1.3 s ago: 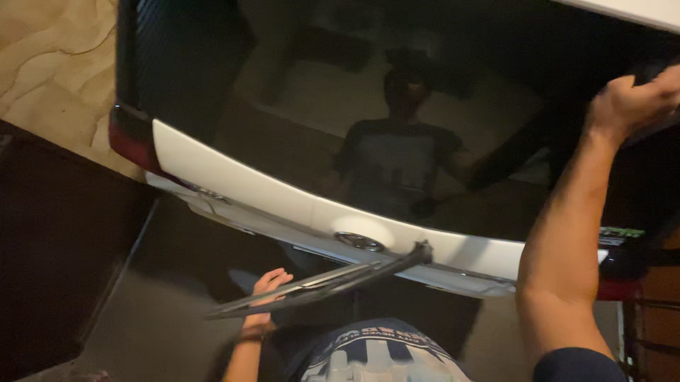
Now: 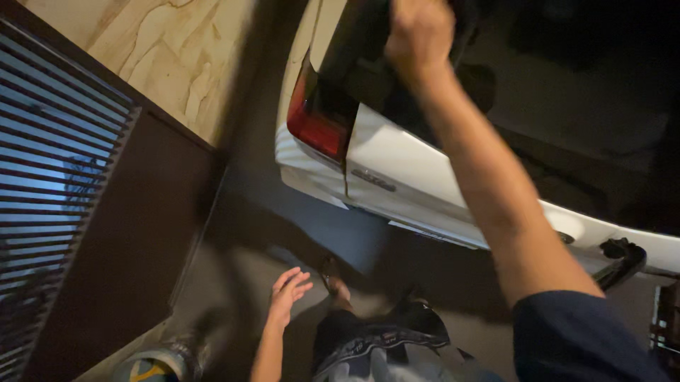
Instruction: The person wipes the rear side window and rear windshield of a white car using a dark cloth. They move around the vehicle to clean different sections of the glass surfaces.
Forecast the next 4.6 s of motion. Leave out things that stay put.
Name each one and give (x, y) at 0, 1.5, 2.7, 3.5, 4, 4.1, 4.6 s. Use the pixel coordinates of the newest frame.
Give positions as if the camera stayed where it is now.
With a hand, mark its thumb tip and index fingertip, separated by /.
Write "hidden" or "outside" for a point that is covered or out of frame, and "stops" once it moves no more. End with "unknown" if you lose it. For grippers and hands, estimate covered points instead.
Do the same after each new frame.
dark cloth: hidden (504, 22) outside (453, 360) outside outside (595, 239)
left hand: (302, 267)/(303, 260) (520, 23)/outside outside (449, 365)/(437, 343) (469, 290)/(462, 280) (466, 287)/(457, 277) (424, 287)/(421, 285)

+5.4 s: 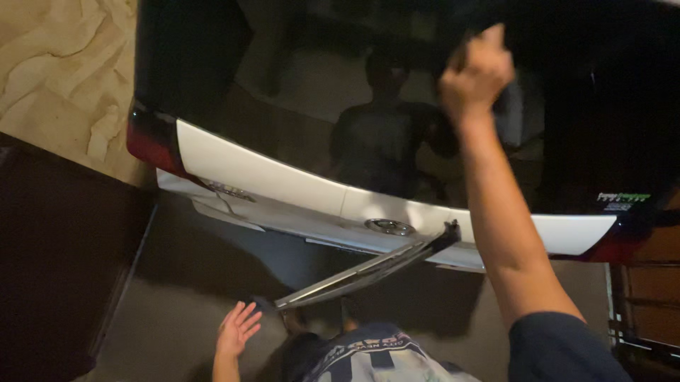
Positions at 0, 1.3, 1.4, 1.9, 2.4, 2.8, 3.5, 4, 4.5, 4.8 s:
dark cloth: (494, 90) (283, 196) (306, 207) outside (177, 132) (161, 218) (307, 137) (228, 95) (396, 176) (393, 217)
left hand: (242, 293)/(248, 292) (238, 221)/(242, 213) (234, 223)/(239, 215) (173, 248)/(182, 239) (180, 260)/(188, 250) (176, 196)/(139, 176) (326, 168)/(327, 131) (246, 133)/(243, 105) (400, 204)/(421, 196) (376, 221)/(403, 213)
right hand: (461, 57)/(465, 34) (299, 193)/(295, 189) (312, 196)/(301, 185) outside (213, 156)/(210, 147) (135, 214)/(106, 176) (560, 345)/(552, 341) (502, 348)/(493, 348) outside outside

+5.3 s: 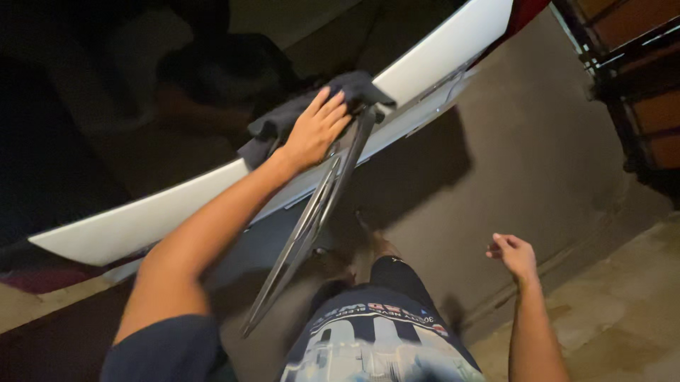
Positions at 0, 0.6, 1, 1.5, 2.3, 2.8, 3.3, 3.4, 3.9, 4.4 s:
dark cloth: (313, 111) (275, 151) (345, 86) (592, 257) (475, 141) (465, 88) (376, 96) (437, 139) (421, 134) outside
left hand: (338, 131)/(347, 114) (281, 159)/(288, 127) (355, 94)/(367, 19) (292, 111)/(265, 37) (454, 237)/(410, 170) (419, 198)/(402, 179) (411, 242)/(396, 237) (415, 241)/(403, 237) (418, 227)/(407, 224) (416, 200)/(405, 197)
right hand: (493, 229)/(489, 235) (461, 142)/(458, 142) (374, 80)/(350, 59) (633, 227)/(644, 228) (550, 167)/(536, 156) (469, 89)/(487, 62) (390, 110)/(394, 96) (437, 133)/(429, 122) (433, 132)/(422, 118) outside

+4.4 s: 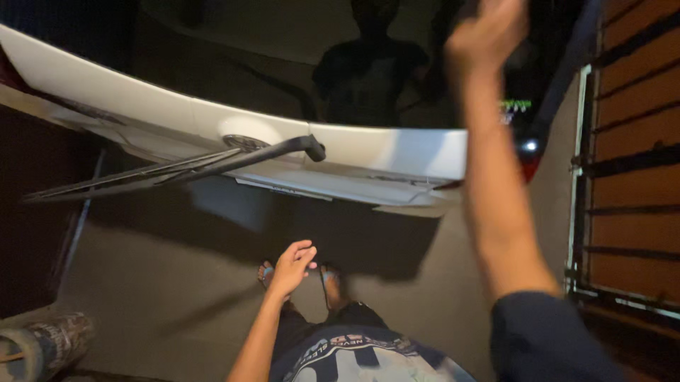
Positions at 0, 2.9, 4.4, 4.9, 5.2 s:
dark cloth: (462, 27) hidden hidden hidden (66, 52)
left hand: (315, 249)/(313, 241) (71, 194)/(89, 193) (100, 230)/(114, 228) (106, 242)/(120, 241) (106, 250)/(118, 248)
right hand: (441, 52)/(461, 14) outside unknown

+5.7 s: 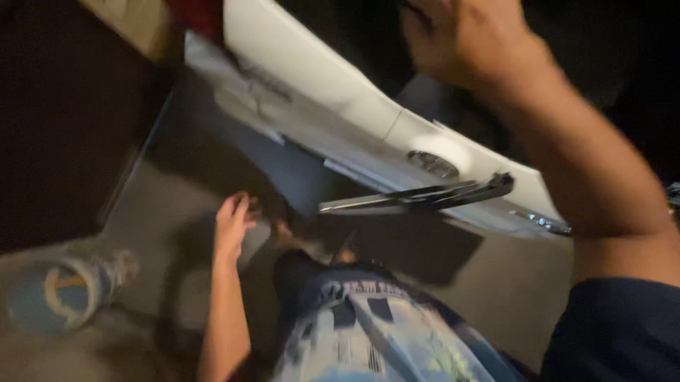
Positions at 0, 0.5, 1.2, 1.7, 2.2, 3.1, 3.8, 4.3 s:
dark cloth: (430, 64) (591, 41) (502, 322) outside (518, 282) (523, 186) (521, 147) (436, 167)
left hand: (247, 195)/(248, 190) (289, 224)/(288, 216) (494, 321)/(514, 296) (406, 287)/(398, 269) (451, 291)/(445, 267) (406, 288)/(397, 263) (324, 279)/(318, 260) (299, 274)/(294, 255)
right hand: (414, 44)/(399, 34) (652, 85)/(670, 56) (503, 327)/(499, 300) outside (608, 316)/(611, 294) (545, 201)/(550, 189) (532, 152)/(539, 149) (398, 161)/(406, 150)

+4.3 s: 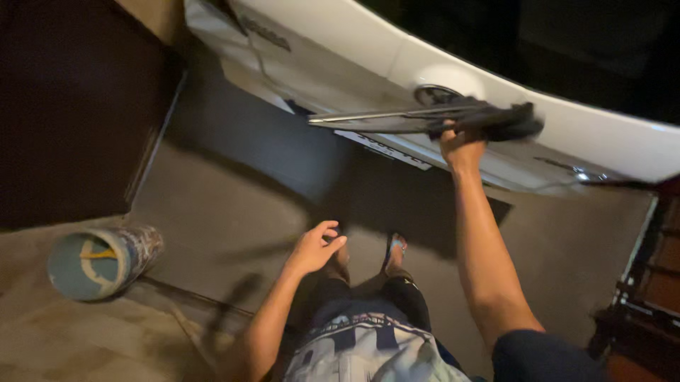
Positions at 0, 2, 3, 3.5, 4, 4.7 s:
dark cloth: (489, 120) outside hidden hidden outside outside
left hand: (343, 241)/(336, 224) (489, 199)/(480, 191) (334, 168)/(335, 165) (139, 132)/(153, 132) (145, 79)/(160, 81) (161, 36)/(175, 43)
right hand: (446, 116)/(453, 106) outside outside unknown

